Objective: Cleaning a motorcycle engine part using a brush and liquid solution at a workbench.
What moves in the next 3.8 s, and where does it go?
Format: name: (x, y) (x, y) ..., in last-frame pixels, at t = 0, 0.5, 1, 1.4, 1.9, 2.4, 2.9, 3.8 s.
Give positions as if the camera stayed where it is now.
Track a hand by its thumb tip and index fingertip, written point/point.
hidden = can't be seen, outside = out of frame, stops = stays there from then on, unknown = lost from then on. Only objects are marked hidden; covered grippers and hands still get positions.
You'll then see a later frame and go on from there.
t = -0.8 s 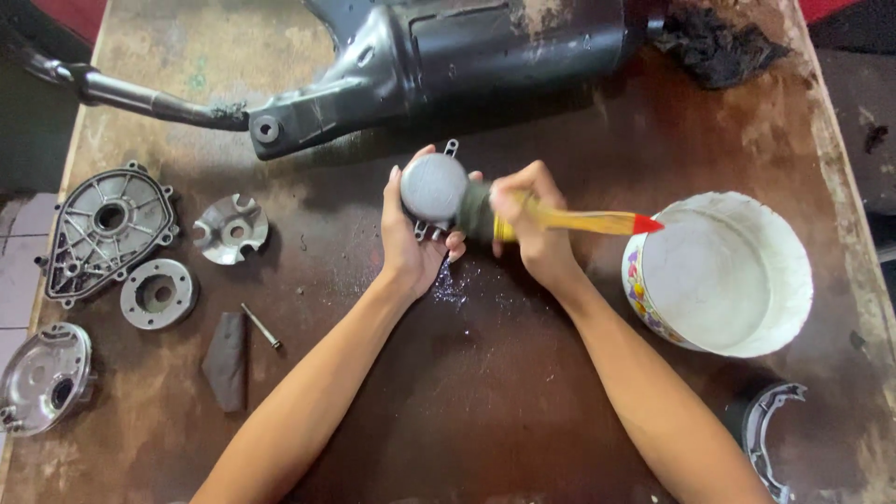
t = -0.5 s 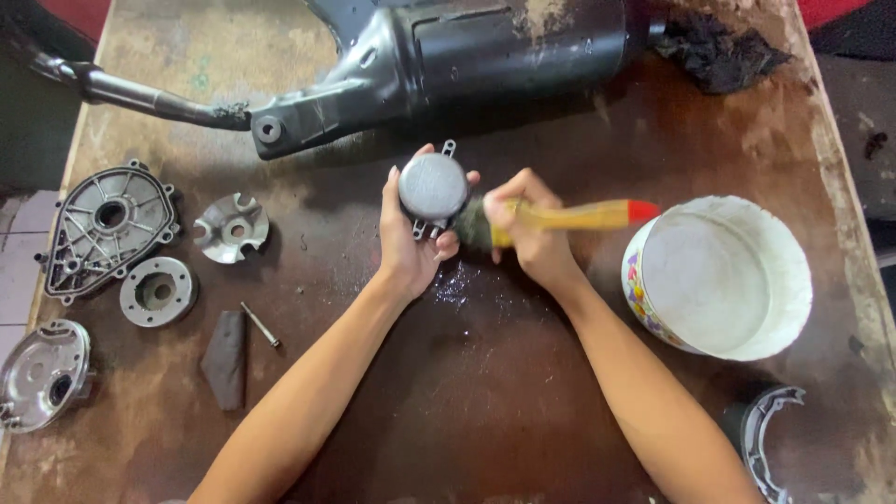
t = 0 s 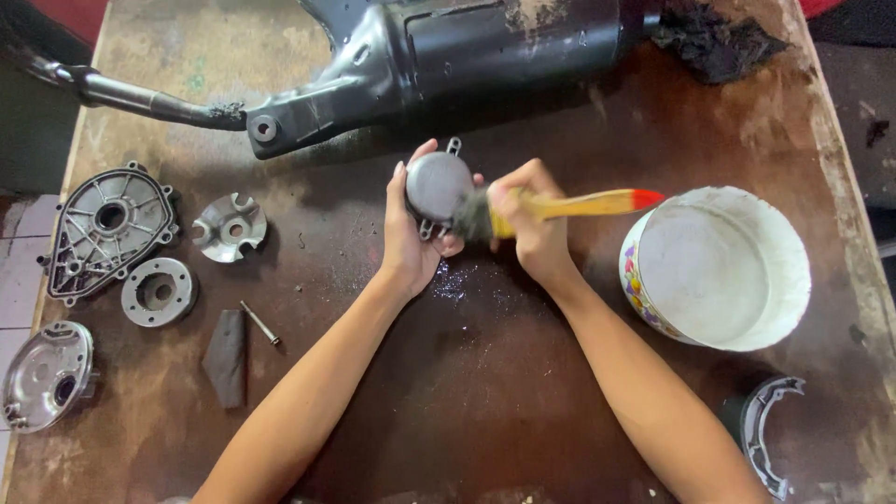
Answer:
round silver metal engine cover: (438, 186) (443, 186) (451, 187) (454, 189) (461, 191) (444, 192) (427, 187) (447, 197)
yellow paintbrush with red tip: (556, 207) (547, 215) (553, 210) (544, 224) (546, 223) (541, 217) (557, 210) (556, 219)
left hand: (394, 161)/(434, 139) (402, 162)/(440, 141) (420, 166)/(449, 139) (423, 167)/(442, 135) (435, 172)/(450, 137) (407, 162)/(441, 143) (363, 166)/(416, 146) (406, 172)/(435, 155)
right hand: (499, 190)/(502, 190) (492, 186)/(496, 186) (495, 183)/(501, 179) (495, 186)/(504, 181) (502, 184)/(506, 177) (493, 190)/(496, 195) (512, 176)/(516, 178) (496, 187)/(498, 190)

